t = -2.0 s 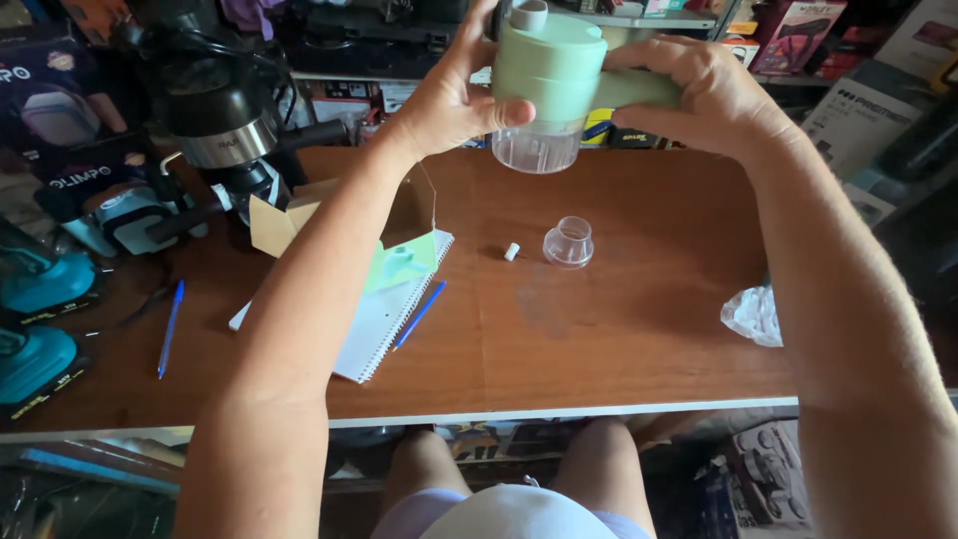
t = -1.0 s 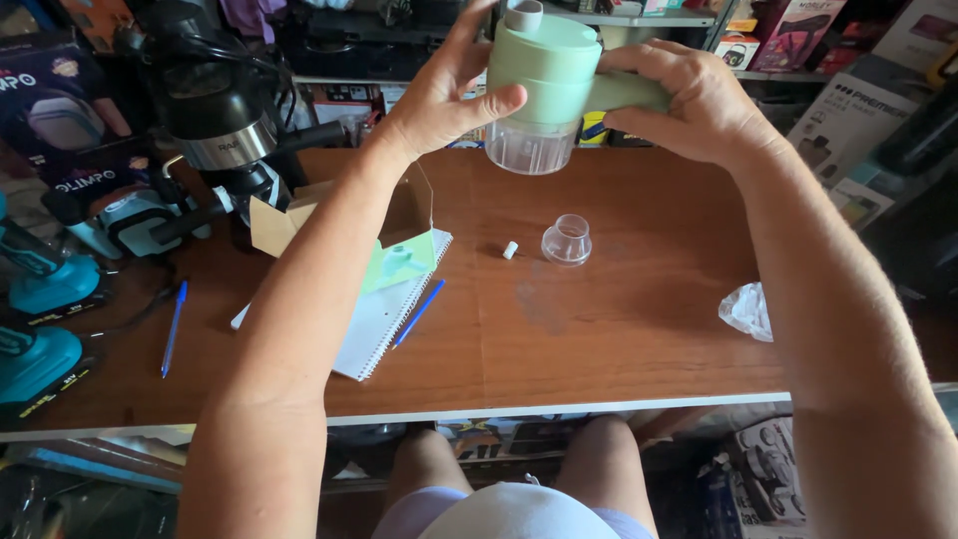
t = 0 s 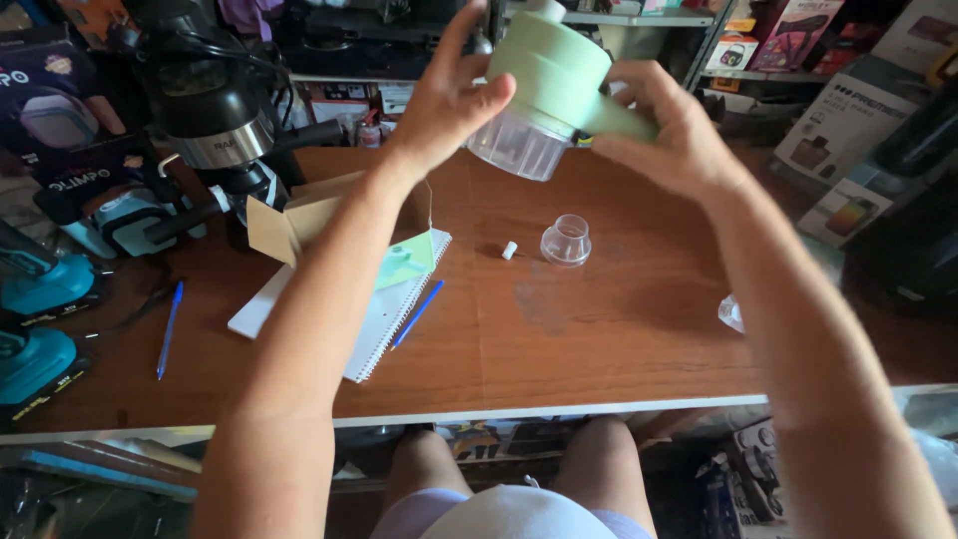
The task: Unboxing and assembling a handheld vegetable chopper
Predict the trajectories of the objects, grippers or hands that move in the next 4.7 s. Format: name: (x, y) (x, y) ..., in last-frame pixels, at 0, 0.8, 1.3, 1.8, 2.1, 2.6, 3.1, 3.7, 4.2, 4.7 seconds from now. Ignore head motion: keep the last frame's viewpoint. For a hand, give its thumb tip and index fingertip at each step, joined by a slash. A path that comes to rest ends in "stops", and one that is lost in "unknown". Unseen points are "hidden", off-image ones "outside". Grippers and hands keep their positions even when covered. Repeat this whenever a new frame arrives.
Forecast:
mint green chopper body with handle: (552, 78) (557, 244) (548, 271) (539, 286) (548, 282) (549, 288) (558, 288) (548, 287) (553, 290) (534, 279)
clear chopper cup with blade: (518, 144) (508, 241) (497, 269) (488, 274) (494, 273) (496, 276) (502, 277) (494, 278) (497, 280) (477, 268)
left hand: (504, 86)/(483, 7) (529, 288)/(512, 198) (462, 206)/(498, 200) (481, 202)/(504, 198) (489, 212)/(489, 193) (518, 317)/(510, 241) (525, 311)/(513, 249) (515, 319)/(509, 247) (520, 330)/(521, 253) (500, 283)/(489, 236)
right hand: (597, 147)/(607, 81) (577, 244)/(566, 194) (556, 294)/(563, 225) (528, 323)/(560, 248) (538, 316)/(568, 240) (544, 324)/(571, 246) (542, 327)/(568, 250) (545, 323)/(563, 250) (544, 332)/(566, 254) (505, 339)/(573, 264)

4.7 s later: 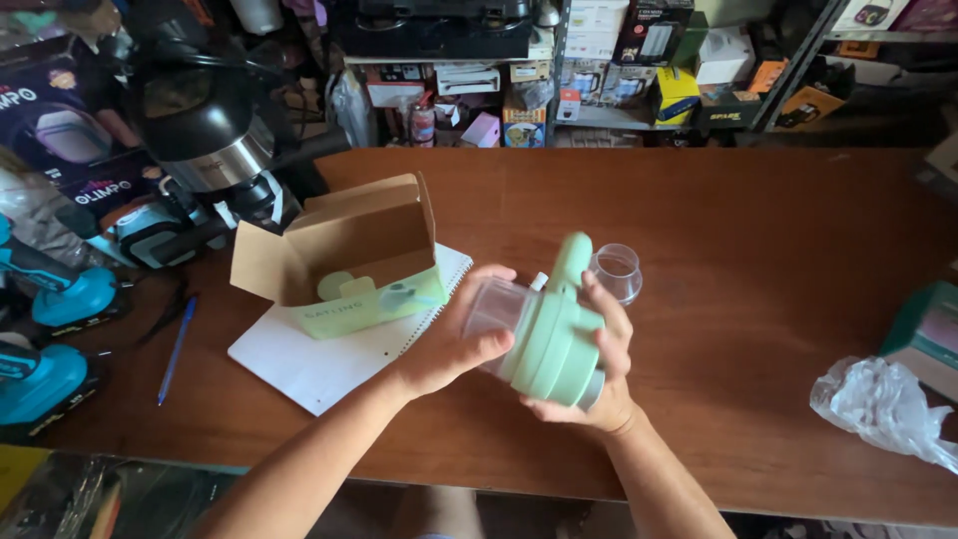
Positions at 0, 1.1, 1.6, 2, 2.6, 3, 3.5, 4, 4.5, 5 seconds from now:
clear chopper cup with blade: (494, 317) (498, 334) (497, 342) (492, 340) (491, 349) (494, 341) (492, 344) (493, 300) (529, 312) (506, 311)
left hand: (515, 343)/(514, 275) (521, 392)/(518, 297) (523, 397)/(518, 298) (522, 395)/(509, 298) (513, 406)/(510, 308) (518, 402)/(515, 301) (510, 401)/(516, 300) (515, 329)/(505, 257) (536, 353)/(554, 282) (506, 194)/(522, 162)
right hand: (521, 401)/(605, 332) (544, 369)/(548, 281) (533, 382)/(543, 286) (527, 399)/(542, 293) (534, 386)/(542, 297) (532, 384)/(546, 295) (532, 378)/(543, 297) (499, 386)/(586, 305) (594, 315)/(568, 267) (575, 328)/(556, 287)

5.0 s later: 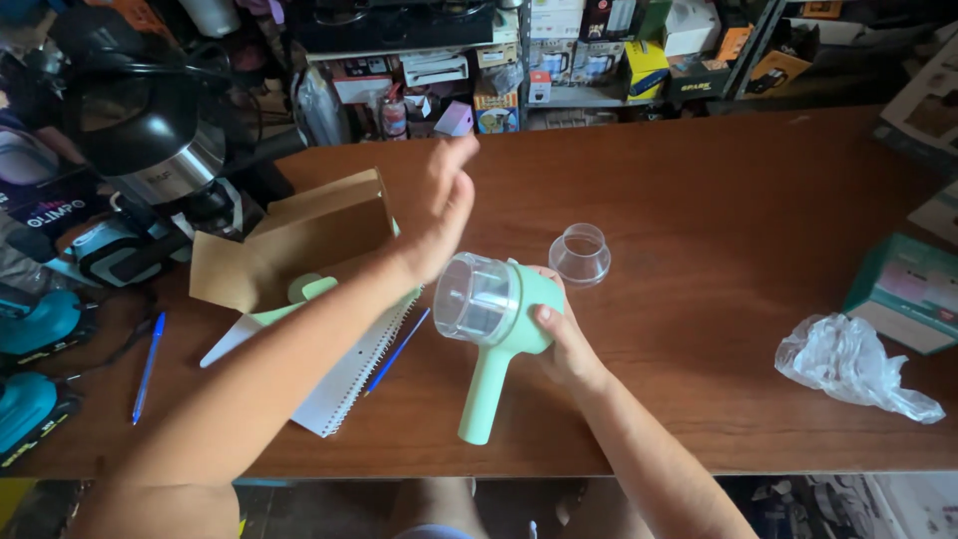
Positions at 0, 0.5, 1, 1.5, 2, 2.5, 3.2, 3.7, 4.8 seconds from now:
mint green chopper body with handle: (524, 319) (519, 327) (511, 328) (526, 309) (527, 315) (522, 320) (526, 318) (524, 316) (560, 289)
clear chopper cup with blade: (476, 298) (469, 314) (454, 328) (467, 294) (478, 291) (475, 294) (466, 288) (457, 286) (420, 274)
left hand: (460, 180)/(477, 145) (499, 200)/(497, 153) (494, 211)/(478, 157) (473, 236)/(485, 218) (504, 277)/(499, 251) (500, 286)/(496, 262) (493, 273)/(496, 251) (470, 247)/(483, 238) (402, 221)/(451, 254)
right hand: (544, 308)/(525, 269) (535, 325)/(522, 281) (512, 350)/(522, 282) (494, 363)/(549, 280) (489, 367)/(554, 296) (485, 372)/(552, 303) (493, 372)/(563, 302) (495, 370)/(563, 300) (544, 327)/(605, 264)

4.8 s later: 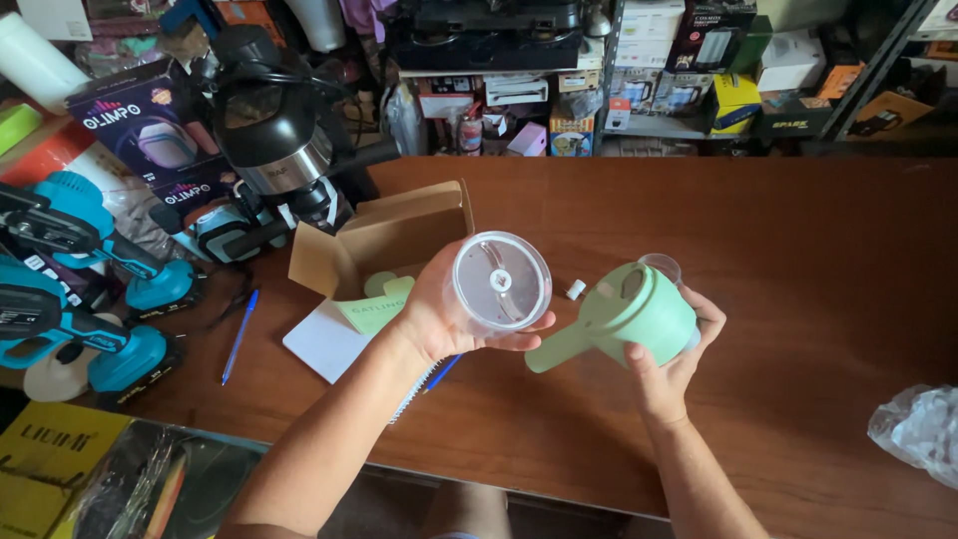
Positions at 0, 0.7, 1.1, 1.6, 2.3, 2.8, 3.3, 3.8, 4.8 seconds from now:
mint green chopper body with handle: (636, 316) (632, 311) (643, 308) (636, 306) (631, 304) (633, 309) (614, 328) (599, 347) (596, 353)
clear chopper cup with blade: (498, 283) (509, 338) (505, 397) (508, 391) (508, 389) (490, 377) (497, 328) (534, 314) (528, 330)
left hand: (488, 231)/(530, 267) (510, 371)/(479, 309) (516, 436)/(495, 403) (510, 430)/(504, 422) (507, 431)/(491, 414) (507, 418)/(461, 347) (508, 358)/(469, 310) (535, 345)/(542, 332) (549, 374)/(511, 313)
right hand: (617, 352)/(687, 297) (618, 345)/(684, 297) (633, 333)/(697, 292) (630, 329)/(690, 288) (630, 331)/(676, 289) (625, 343)/(687, 293) (608, 367)/(654, 296) (583, 389)/(624, 309) (561, 403)/(612, 324)

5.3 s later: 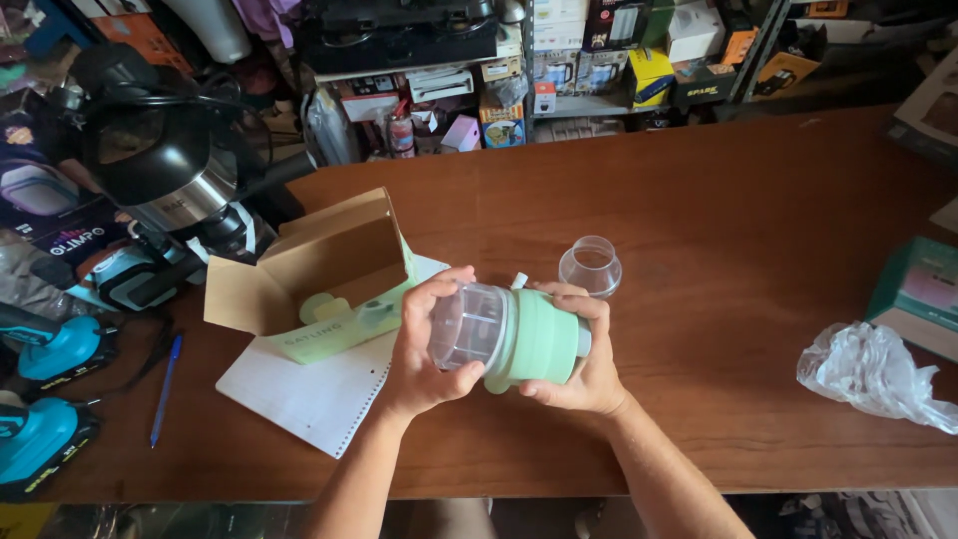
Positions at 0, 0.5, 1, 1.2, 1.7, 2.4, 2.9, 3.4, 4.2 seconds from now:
left hand: (492, 368)/(455, 291) (490, 368)/(474, 286) (472, 347)/(456, 271) (471, 335)/(458, 269) (454, 320)/(448, 271) (455, 319)/(448, 270) (456, 313)/(450, 268) (465, 325)/(456, 270) (480, 334)/(461, 272)

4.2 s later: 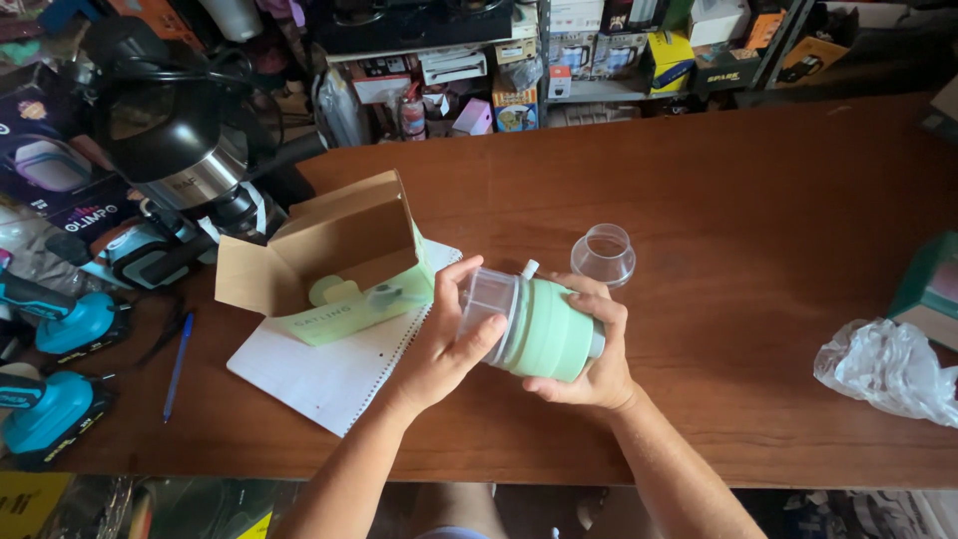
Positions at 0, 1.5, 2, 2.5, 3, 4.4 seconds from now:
mint green chopper body with handle: (551, 331) (560, 319) (561, 321) (565, 328) (566, 329) (513, 359)
clear chopper cup with blade: (489, 311) (505, 307) (508, 312) (520, 323) (522, 328) (456, 337)
left hand: (497, 323)/(478, 259) (514, 299)/(516, 262) (522, 320)/(526, 270) (531, 345)/(538, 291) (538, 354)/(548, 288) (469, 332)/(467, 288)
right hand: (520, 391)/(573, 305) (556, 350)/(575, 271) (567, 342)/(574, 268) (581, 327)/(561, 269) (582, 324)/(558, 271) (491, 408)/(531, 357)

